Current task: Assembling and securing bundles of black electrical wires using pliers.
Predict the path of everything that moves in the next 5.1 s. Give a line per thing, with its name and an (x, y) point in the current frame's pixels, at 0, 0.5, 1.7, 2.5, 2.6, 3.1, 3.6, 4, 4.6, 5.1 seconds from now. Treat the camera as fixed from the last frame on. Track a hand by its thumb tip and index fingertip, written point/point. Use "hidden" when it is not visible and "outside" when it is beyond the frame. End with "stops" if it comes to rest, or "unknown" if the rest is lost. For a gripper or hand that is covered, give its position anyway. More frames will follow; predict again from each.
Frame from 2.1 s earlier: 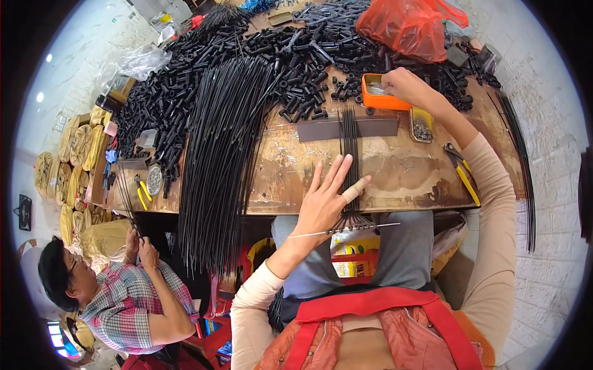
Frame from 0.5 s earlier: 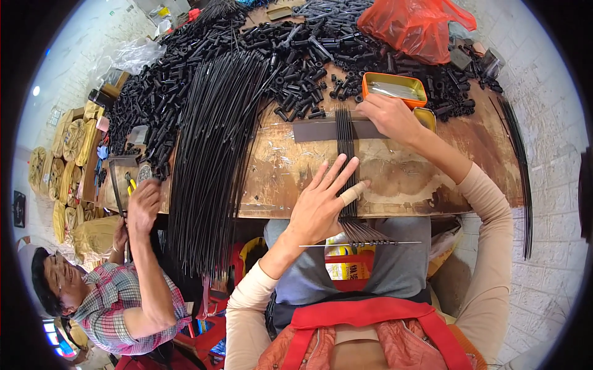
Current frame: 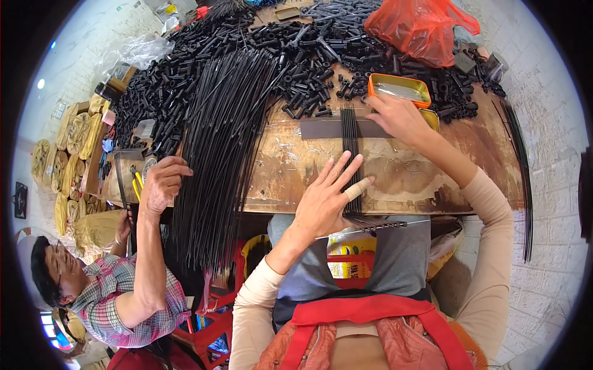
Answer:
bundle of black metal ribs: (351, 173) (352, 171) (352, 211) (350, 219) (350, 220) (352, 220) (351, 220) (351, 194) (465, 223) (485, 199)
thin silver wire: (359, 113) (363, 110) (361, 112) (346, 118) (346, 118) (343, 117) (346, 118) hidden hidden hidden
left hand: (352, 214)/(370, 177) (351, 217)/(370, 179) (339, 209)/(374, 189) (340, 213)/(370, 192) (343, 214)/(371, 193) (340, 213)/(376, 192) (341, 216)/(372, 193) (339, 167)/(349, 137) (412, 278)/(407, 283) (350, 255)/(352, 248)
right hand: (377, 113)/(375, 106) (384, 115)/(374, 110) (379, 117)/(372, 112) (377, 122)/(364, 115) (376, 122)/(364, 115) (371, 118)/(359, 111) (376, 118)/(374, 114) (382, 270)/(348, 223) (536, 169)/(494, 153) (416, 303)/(392, 303)

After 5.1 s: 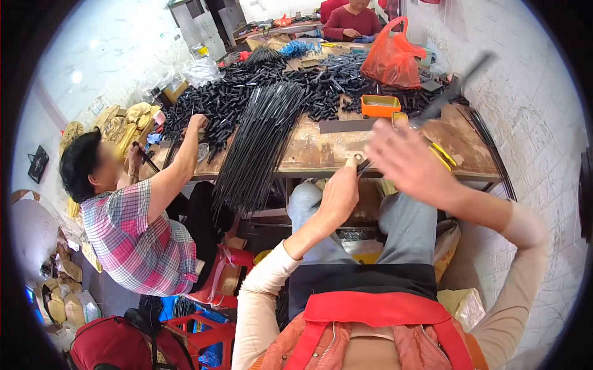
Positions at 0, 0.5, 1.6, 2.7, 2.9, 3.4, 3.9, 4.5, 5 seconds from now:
bundle of black metal ribs: (422, 118) (391, 164) (361, 179) (360, 181) (361, 179) (359, 179) stops
black plastic runner sleeve: hidden hidden hidden hidden (309, 80) (313, 80) (316, 81) (327, 171) (320, 190)
small black plastic cap: hidden hidden hidden hidden hidden hidden hidden (342, 167) (330, 182)
left hand: (353, 174)/(353, 172) (374, 192)/(375, 158) (353, 212)/(356, 205) (313, 79)/(308, 81) (317, 89)/(314, 83) (344, 104)/(339, 99) (328, 87)/(325, 90) (345, 169)/(349, 166) (329, 183)/(330, 181)
right hand: (395, 163)/(375, 147) (397, 102)/(388, 117) (359, 180)/(354, 179) (356, 184)/(350, 183) (358, 180)/(353, 181) (357, 184)/(351, 184) (356, 182)/(350, 182) (353, 174)/(347, 173) (352, 179)/(345, 178)

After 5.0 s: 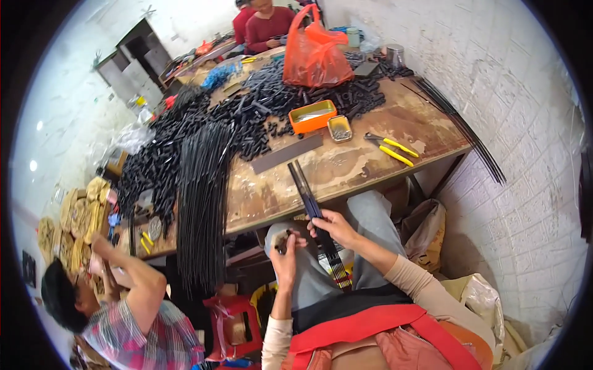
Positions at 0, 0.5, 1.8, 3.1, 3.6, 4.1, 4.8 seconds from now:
black plastic runner sleeve: (282, 246) (271, 248) (274, 247) (267, 209) (258, 200) (259, 193) (249, 192)
small black plastic cap: (289, 234) hidden (279, 233) (278, 203) (265, 191) (263, 179) (255, 178)
left hand: (288, 236)/(289, 232) (282, 235)/(285, 233) (284, 236)/(284, 232) (284, 204)/(289, 203) (271, 190)/(267, 185) (265, 182)/(264, 177) (259, 180)/(260, 177)

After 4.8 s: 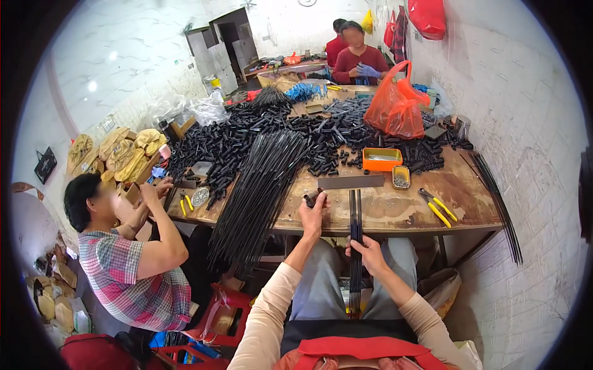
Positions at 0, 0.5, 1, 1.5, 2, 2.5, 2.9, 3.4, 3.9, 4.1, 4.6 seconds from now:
bundle of black metal ribs: (356, 250) (357, 248) (356, 250) (354, 249) (353, 249) (355, 250) (358, 250) (352, 254) (369, 301) (354, 281) (358, 306)
black plastic runner sleeve: (309, 201) (316, 198) (317, 201) (313, 202) (313, 202) (314, 203) (334, 190) (362, 194) (401, 264) (406, 297) (368, 249)
small black plastic cap: (320, 191) (326, 190) (326, 192) (324, 193) (323, 193) (325, 194) (346, 187) (378, 201) hidden hidden hidden
left hand: (323, 194)/(324, 192) (326, 192)/(329, 192) (328, 197)/(329, 194) (326, 197)/(327, 193) (325, 197)/(326, 194) (327, 198)/(327, 193) (345, 194)/(346, 191) (379, 207)/(384, 203) (400, 273)/(416, 254) (393, 296)/(414, 277) (356, 254)/(372, 231)
right hand: (353, 242)/(349, 239) (354, 239)/(349, 237) (353, 242)/(348, 239) (351, 242)/(347, 239) (351, 242)/(346, 240) (351, 244)/(346, 241) (353, 246)/(348, 245) (373, 237)/(348, 246) (354, 282)/(351, 278) (356, 280)/(354, 275) (351, 286)/(348, 284)

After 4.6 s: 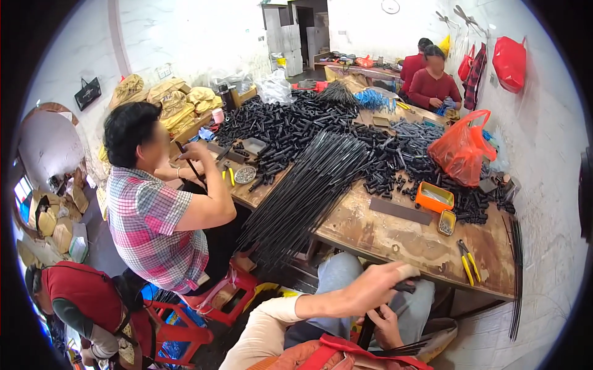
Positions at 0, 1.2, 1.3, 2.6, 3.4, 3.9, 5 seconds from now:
bundle of black metal ribs: (368, 331) (366, 340) (366, 341) (367, 335) (368, 344) (366, 340) (361, 362)
black plastic runner sleeve: (405, 287) (350, 277) (350, 277) (359, 289) (366, 294) (359, 295) (352, 281)
left hand: (392, 287)/(415, 271) (365, 279)/(370, 275) (366, 278)/(370, 275) (372, 293)/(380, 296) (380, 293)/(385, 303) (374, 297)/(380, 301) (368, 278)/(374, 278)
right hand: (369, 311)/(367, 308) (371, 321)/(365, 319) (371, 320)/(366, 318) (371, 315)/(367, 311) (378, 318)/(375, 310) (371, 318)/(370, 314) (369, 325)/(366, 323)

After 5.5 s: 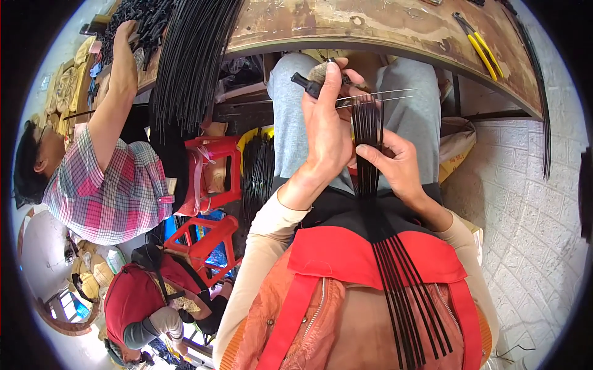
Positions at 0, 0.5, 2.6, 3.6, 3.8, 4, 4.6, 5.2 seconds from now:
black plastic runner sleeve: (307, 85) (295, 90) (300, 92) (303, 94) (304, 97) (304, 97) (300, 99) (300, 117)
small black plastic cap: (331, 61) (327, 76) (333, 78) (339, 81) (342, 83) (340, 83) (338, 84) (342, 91)
left hand: (331, 69)/(346, 67) (323, 81)/(333, 78) (331, 86)/(337, 79) (336, 88)/(341, 80) (338, 90)/(342, 82) (337, 91)/(340, 83) (335, 92)/(337, 83) (345, 110)/(338, 91)

